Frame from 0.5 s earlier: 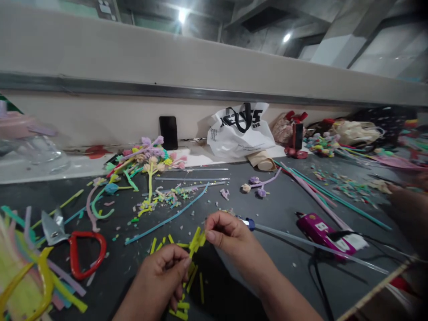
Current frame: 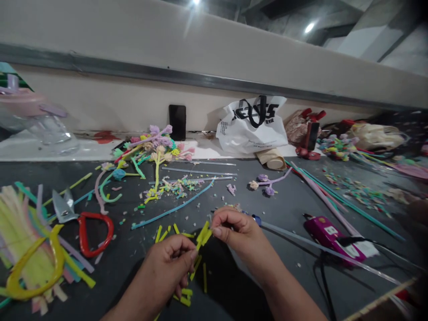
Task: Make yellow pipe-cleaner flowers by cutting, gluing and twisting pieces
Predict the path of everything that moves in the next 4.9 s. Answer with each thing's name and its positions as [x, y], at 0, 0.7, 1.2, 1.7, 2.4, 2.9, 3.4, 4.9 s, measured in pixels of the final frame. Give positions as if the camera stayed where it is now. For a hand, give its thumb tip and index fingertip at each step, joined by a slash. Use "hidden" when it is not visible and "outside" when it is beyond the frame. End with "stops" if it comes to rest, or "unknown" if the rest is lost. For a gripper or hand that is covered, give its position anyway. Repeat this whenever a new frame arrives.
long yellow pipe-cleaner flower stem: [198, 247] [197, 246] [197, 247] [197, 248] [193, 243] [194, 248] [202, 246] [169, 245]
short yellow pipe-cleaner piece: [207, 237] [204, 235] [203, 235] [204, 235] [201, 228] hidden hidden hidden
left hand: [197, 250]/[194, 258] [196, 249]/[194, 258] [195, 251]/[194, 257] [194, 252]/[194, 259] [197, 247]/[190, 261] [200, 248]/[193, 264] [178, 246]/[183, 218] [174, 245]/[169, 265]
right hand: [214, 228]/[215, 233] [211, 223]/[210, 227] [212, 224]/[212, 228] [213, 226]/[212, 229] [219, 216]/[216, 214] [196, 253]/[197, 250] [206, 235]/[210, 236] [201, 255]/[207, 255]

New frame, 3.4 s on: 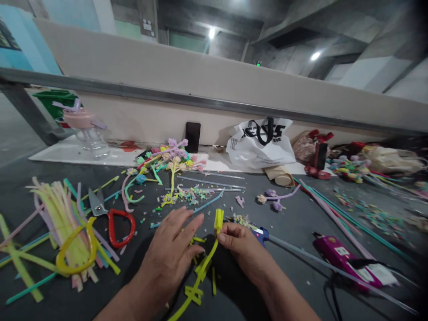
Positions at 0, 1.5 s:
long yellow pipe-cleaner flower stem: [215, 247] [190, 239]
left hand: [194, 245]/[200, 219] [195, 239]/[190, 256]
right hand: [219, 237]/[221, 240] [216, 252]/[220, 254]

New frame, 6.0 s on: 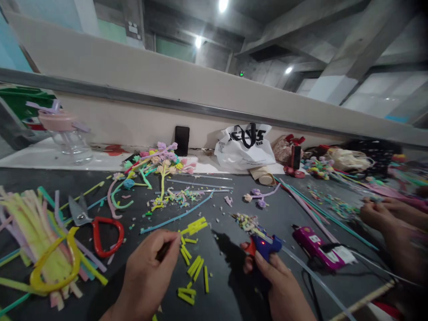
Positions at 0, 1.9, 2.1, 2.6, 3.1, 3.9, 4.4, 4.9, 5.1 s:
long yellow pipe-cleaner flower stem: [183, 233] [170, 231] [181, 235] [195, 242] [210, 248] [224, 275] [194, 298] [228, 276] [229, 274]
left hand: [178, 240]/[178, 244] [174, 232]/[170, 241] [181, 235]/[176, 243] [186, 248]/[187, 253] [180, 256]/[200, 238] [179, 256]/[201, 241] [196, 262]/[204, 244] [182, 261]/[206, 247] [183, 260]/[203, 245]

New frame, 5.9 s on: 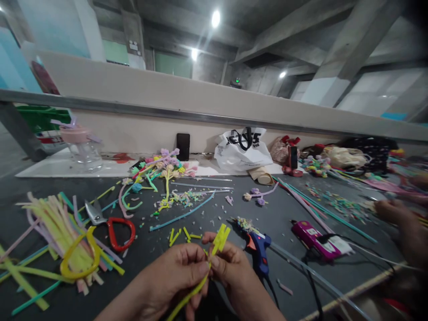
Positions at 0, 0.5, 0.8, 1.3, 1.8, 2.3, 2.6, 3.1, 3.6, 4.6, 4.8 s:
long yellow pipe-cleaner flower stem: [210, 261] [184, 238] [184, 229] [188, 236] [191, 241] [193, 245] [194, 247] [195, 249] [195, 250] [193, 244] [192, 242]
short yellow pipe-cleaner piece: hidden hidden hidden [204, 260] [214, 240] [204, 237] [205, 240] [204, 241] [204, 242] hidden hidden
short yellow pipe-cleaner piece: [212, 268] [212, 268] [213, 273] [215, 281] stops
left hand: [216, 265]/[207, 274] [190, 238]/[182, 248] [189, 230]/[183, 238] [192, 233]/[187, 245] [195, 236]/[190, 246] [197, 239]/[192, 252] [198, 241]/[191, 255] [198, 243]/[192, 257] [199, 245]/[191, 259] [196, 240]/[188, 257] [193, 237]/[185, 255]
right hand: [212, 262]/[205, 244] [214, 249]/[211, 245] [212, 259]/[207, 255] [219, 258]/[210, 263] [225, 238]/[223, 243] [215, 233]/[214, 238] [216, 235]/[215, 239] [214, 238]/[213, 241] [216, 238]/[214, 237] [217, 231]/[213, 228] [218, 232]/[213, 224]

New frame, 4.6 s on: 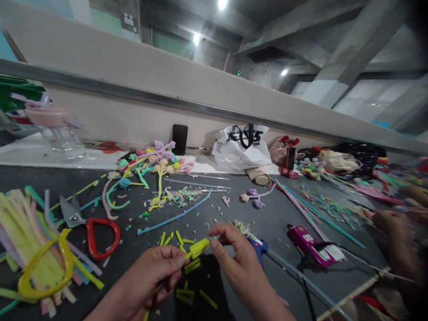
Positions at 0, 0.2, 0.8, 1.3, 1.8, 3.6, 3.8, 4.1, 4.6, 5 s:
long yellow pipe-cleaner flower stem: [187, 257] [185, 254] [177, 242] [177, 245] [178, 244] [176, 243] [175, 242] [173, 240] [175, 242] [175, 245]
blue hot glue gun: [258, 248] [258, 248] [258, 248] [258, 248] [255, 249] hidden [242, 254] [251, 245] [246, 240] [246, 240]
left hand: [190, 253]/[180, 272] [187, 249]/[176, 270] [178, 244]/[169, 260] [182, 249]/[171, 261] [179, 248]/[171, 261] [178, 247]/[170, 259] [177, 247]/[172, 254] [174, 246]/[173, 251] [177, 245]/[169, 256] [179, 248]/[174, 257]
right hand: [215, 242]/[210, 238] [216, 243]/[210, 234] [206, 267]/[197, 268] [213, 274]/[206, 282] [255, 265]/[256, 262] unknown

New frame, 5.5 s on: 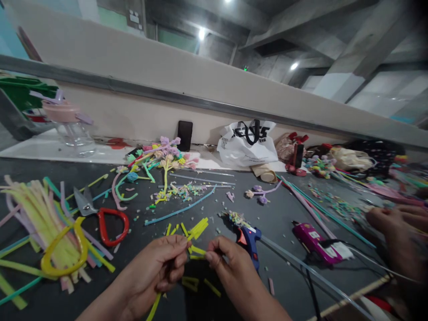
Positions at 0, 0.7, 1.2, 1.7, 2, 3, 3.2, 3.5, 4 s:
long yellow pipe-cleaner flower stem: [188, 239] [192, 245] [192, 249] [192, 251] [192, 253] [191, 240] [193, 244] [193, 249] [191, 242]
short yellow pipe-cleaner piece: [199, 251] [206, 242] [206, 242] [204, 243] [203, 244] hidden hidden hidden hidden
left hand: [190, 241]/[182, 256] [195, 242]/[188, 255] [196, 247]/[188, 261] [196, 249]/[187, 263] [196, 251]/[187, 262] [189, 243]/[188, 251] [191, 245]/[189, 256] [195, 251]/[187, 262] [193, 240]/[189, 253]
right hand: [210, 254]/[209, 262] [220, 240]/[215, 248] [222, 237]/[217, 247] [219, 240]/[215, 250] [217, 241]/[214, 249] [205, 234]/[205, 220] [207, 236]/[206, 224] [206, 242]/[209, 236] [219, 232]/[214, 221]

